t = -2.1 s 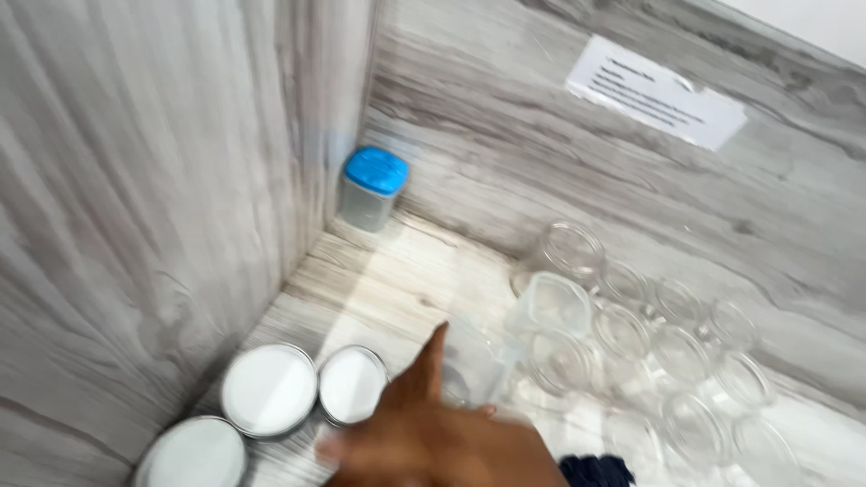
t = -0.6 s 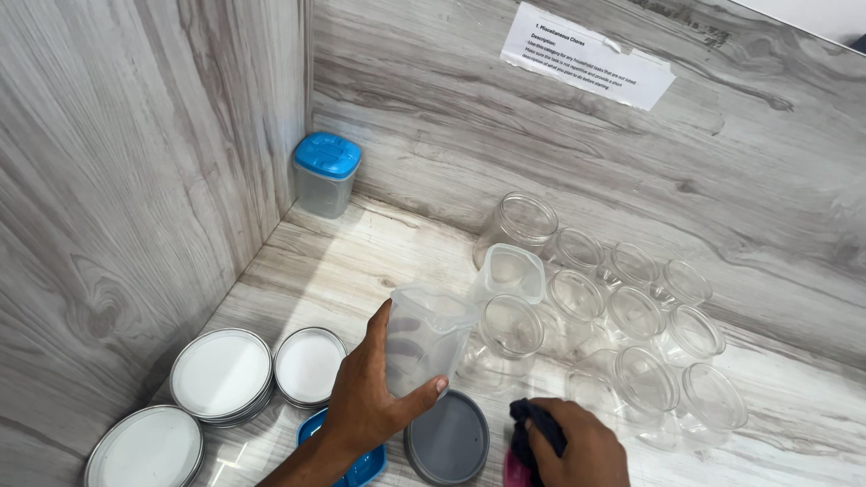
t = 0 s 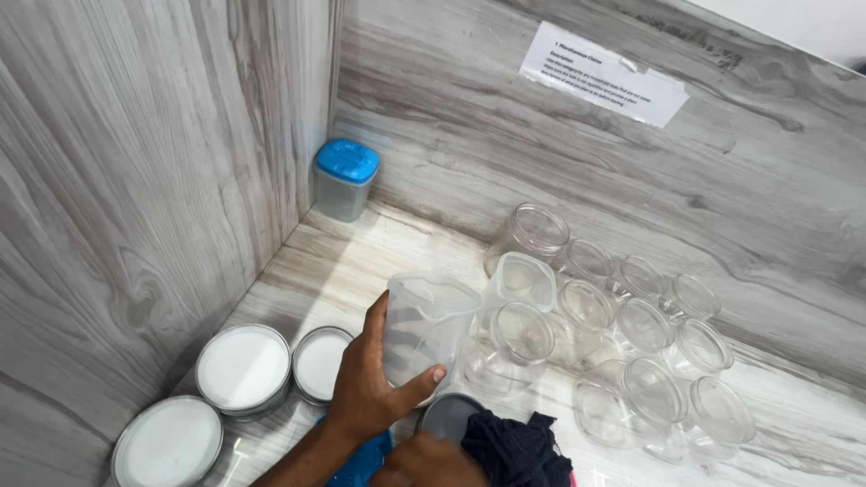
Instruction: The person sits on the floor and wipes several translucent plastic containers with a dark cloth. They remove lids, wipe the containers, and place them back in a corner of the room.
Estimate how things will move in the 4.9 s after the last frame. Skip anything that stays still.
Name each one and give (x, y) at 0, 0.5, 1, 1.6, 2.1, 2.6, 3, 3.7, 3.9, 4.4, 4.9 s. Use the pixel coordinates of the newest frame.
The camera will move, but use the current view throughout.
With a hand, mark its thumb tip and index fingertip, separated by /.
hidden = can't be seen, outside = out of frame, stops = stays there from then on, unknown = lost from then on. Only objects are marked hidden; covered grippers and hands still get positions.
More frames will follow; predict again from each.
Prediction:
translucent plastic container: (426, 331) (418, 324) (442, 331) (454, 360) (467, 395) (474, 412) (462, 413) (457, 421) (455, 425) (451, 418) (447, 410)
blue plastic lid: (355, 457) (405, 454) (531, 336) (499, 370) (507, 371) (511, 376) (505, 383) (500, 388) (499, 389) (497, 380) (493, 365)
left hand: (443, 375)/(396, 291) (423, 354)/(398, 287) (452, 381)/(413, 291) (463, 419)/(446, 306) (467, 446)/(467, 340) (456, 440)/(477, 360) (446, 435)/(470, 364) (447, 435)/(471, 380) (444, 435)/(471, 383) (430, 412)/(468, 384) (415, 376)/(458, 388)
right hand: (421, 443)/(438, 421) (449, 439)/(450, 416) (554, 336)/(566, 294) (552, 391)/(518, 336) (544, 402)/(515, 341) (551, 403)/(513, 350) (512, 416)/(501, 354) (494, 401)/(496, 356) (495, 403)/(494, 360) (494, 414)/(496, 358) (514, 398)/(501, 358)

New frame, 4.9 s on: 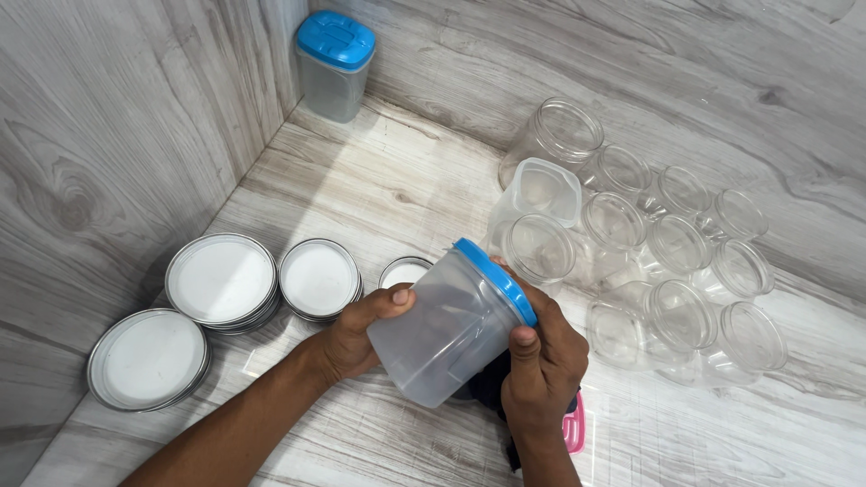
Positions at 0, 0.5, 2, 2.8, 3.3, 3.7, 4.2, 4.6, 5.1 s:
translucent plastic container: (441, 329) (438, 325) (453, 332) (428, 354) (428, 328) (421, 334) (432, 337) (435, 307) (348, 108)
blue plastic lid: (495, 281) (492, 278) (496, 288) (459, 298) (445, 264) (451, 275) (454, 277) (446, 252) (344, 59)
left hand: (405, 293)/(455, 307) (399, 285)/(451, 300) (437, 329)/(457, 241) (439, 299)/(456, 280) (399, 260)/(430, 240) (403, 259)/(437, 249) (439, 294)/(447, 236) (455, 318)/(430, 205) (380, 128)/(309, 35)
right hand: (518, 319)/(505, 275) (516, 320)/(510, 279) (518, 326)/(502, 276) (487, 316)/(470, 281) (457, 322)/(494, 259) (479, 307)/(490, 280) (484, 308)/(497, 280) (485, 303)/(508, 267) (419, 321)/(418, 305)

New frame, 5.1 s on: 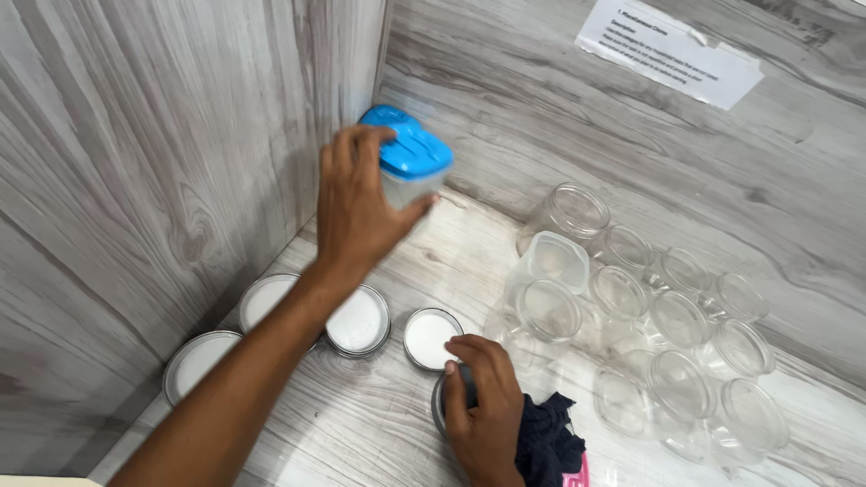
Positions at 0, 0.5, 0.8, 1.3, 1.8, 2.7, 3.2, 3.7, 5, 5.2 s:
translucent plastic container: (410, 185) (377, 199) (371, 196) (373, 192) hidden hidden hidden hidden (366, 195) (366, 195)
blue plastic lid: (411, 150) (381, 163) (375, 160) (376, 156) hidden hidden hidden hidden (370, 161) (370, 161)
dark navy cloth: (545, 438) (545, 438) (545, 438) (545, 438) (545, 438) (545, 438) (545, 438) (545, 438) (519, 421) (521, 425)
left hand: (432, 201)/(389, 134) (400, 199)/(362, 140) (398, 193)/(363, 145) (399, 194)/(371, 147) (414, 185)/(394, 143) (407, 176)/(398, 143) (401, 174)/(401, 140) (439, 185)/(433, 122) (491, 409)/(474, 396) (491, 417)/(476, 400)
right hand: (451, 365)/(451, 350) (446, 367)/(445, 360) (446, 367)/(445, 360) (448, 368)/(447, 362) (445, 368)/(445, 362) (442, 372)/(443, 366) (441, 374)/(441, 365) (439, 374)/(439, 367) (508, 422)/(523, 397) (520, 417)/(529, 402)

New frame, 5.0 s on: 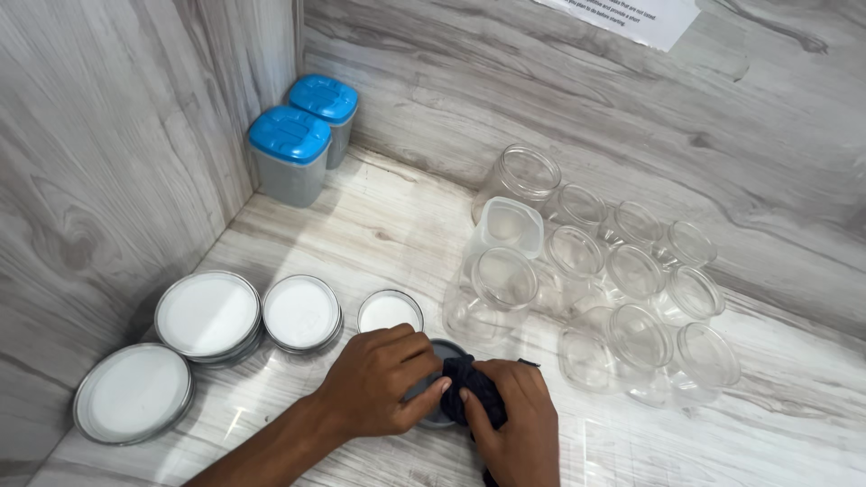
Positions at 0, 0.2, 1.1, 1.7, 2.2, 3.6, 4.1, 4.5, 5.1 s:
dark navy cloth: (475, 392) (477, 397) (575, 422) (593, 440) (581, 434) (582, 427) (474, 328) (404, 369) (482, 362)
translucent plastic container: (503, 241) (503, 241) (503, 241) (503, 241) (491, 235) (396, 310) (406, 338) (396, 324) (425, 351)
left hand: (445, 387)/(427, 375) (446, 394)/(429, 378) (447, 402)/(439, 387) (466, 254)/(488, 232) (469, 254)/(471, 222) (346, 274)/(374, 246) (356, 283)/(403, 271) (349, 276)/(403, 273) (406, 322)/(414, 271)
right hand: (465, 395)/(478, 368) (476, 389)/(484, 372) (633, 399)/(614, 383) (634, 400)/(621, 373) (595, 406)/(590, 389) (584, 411)/(605, 387) (487, 339)/(513, 295) (408, 420)/(401, 381) (476, 375)/(490, 347)

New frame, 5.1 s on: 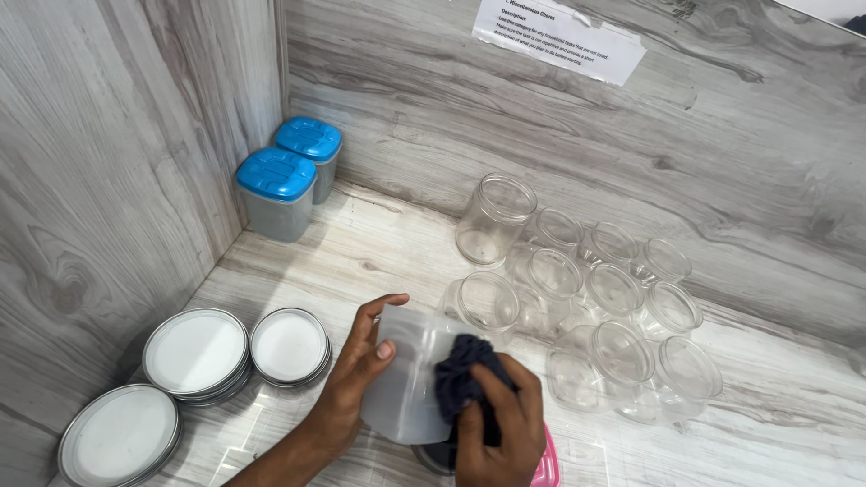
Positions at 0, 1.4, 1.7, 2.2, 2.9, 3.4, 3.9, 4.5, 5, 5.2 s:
dark navy cloth: (470, 383) (385, 421) (433, 402) (379, 427) (391, 425) (462, 399) (455, 389) (438, 387) (410, 409) (454, 392)
translucent plastic container: (413, 375) (419, 352) (408, 355) (419, 360) (414, 351) (427, 349) (429, 352) (421, 354) stops
left hand: (392, 346)/(401, 297) (394, 356)/(391, 286) (392, 351)/(401, 306) (386, 348)/(411, 311) (374, 324)/(412, 315) (387, 346)/(404, 298) (403, 372)/(411, 303) (403, 362)/(411, 304) (397, 358)/(409, 306) (393, 354)/(404, 306)
right hand: (466, 396)/(477, 367) (398, 453)/(402, 414) (438, 418)/(453, 383) (391, 454)/(395, 416) (394, 450)/(404, 412) (463, 404)/(482, 373) (459, 410)/(477, 378) (445, 416)/(458, 382) (415, 437)/(424, 397) (457, 407)/(474, 372)

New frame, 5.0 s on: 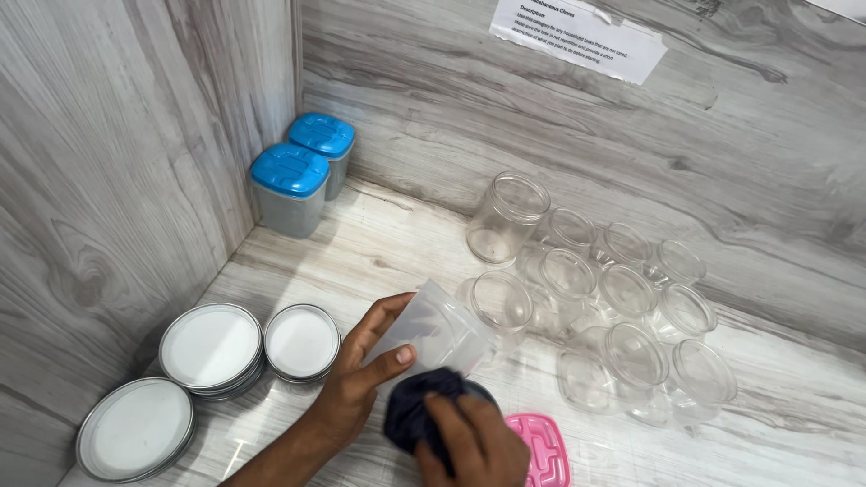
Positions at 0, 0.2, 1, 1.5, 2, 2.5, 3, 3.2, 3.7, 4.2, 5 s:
dark navy cloth: (426, 410) (471, 394) (434, 406) (464, 395) (448, 398) (441, 401) stops
translucent plastic container: (429, 344) (428, 349) (417, 330) (410, 325) (388, 309) (396, 313) (398, 319) (399, 318) (406, 331) (421, 344) (450, 399)
pink plastic lid: (539, 450) (539, 450) (539, 450) (539, 450) (539, 450) (539, 450) (526, 452) (518, 453) (455, 405) (485, 397) (540, 331)
left hand: (408, 356)/(419, 303) (404, 352)/(414, 303) (396, 336)/(401, 296) (387, 329)/(381, 289) (358, 312)/(371, 274) (365, 317)/(376, 279) (370, 321)/(376, 282) (370, 322)/(381, 286) (386, 335)/(397, 308) (401, 344)/(398, 314) (420, 390)/(458, 346)
right hand: (424, 435)/(434, 395) (467, 405)/(484, 371) (433, 424)/(442, 384) (462, 409)/(477, 374) (466, 391)/(471, 358) (516, 378)/(526, 387) (534, 435)/(531, 433) (524, 448)/(527, 446) (474, 400)/(485, 400) (508, 393)/(517, 393) (562, 359)/(586, 336)

